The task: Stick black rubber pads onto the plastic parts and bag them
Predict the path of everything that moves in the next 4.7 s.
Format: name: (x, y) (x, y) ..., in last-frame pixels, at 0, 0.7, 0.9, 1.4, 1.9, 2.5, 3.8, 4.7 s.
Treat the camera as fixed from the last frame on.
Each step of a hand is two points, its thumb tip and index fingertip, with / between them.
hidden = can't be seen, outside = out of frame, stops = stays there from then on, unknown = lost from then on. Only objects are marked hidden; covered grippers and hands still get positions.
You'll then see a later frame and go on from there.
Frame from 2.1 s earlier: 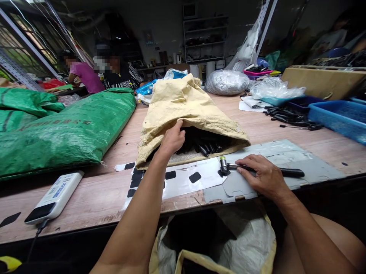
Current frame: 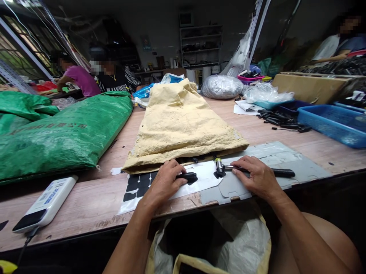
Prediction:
small hammer with black handle: (255, 170) (253, 170) (253, 170) (253, 170) (254, 171) (216, 194) (256, 173) (258, 173)
left hand: (185, 179)/(187, 175) (186, 184)/(190, 178) (186, 183)/(190, 179) (184, 182)/(188, 178) (185, 183)/(187, 178) (185, 185)/(185, 182) (183, 175)/(183, 186) (194, 170)/(200, 166)
right hand: (235, 168)/(232, 164) (190, 186)/(196, 183) (189, 184)/(194, 184) (189, 186)/(191, 179) (236, 170)/(234, 165) (206, 184)/(193, 175) (236, 168)/(231, 164) (237, 170)/(231, 164)

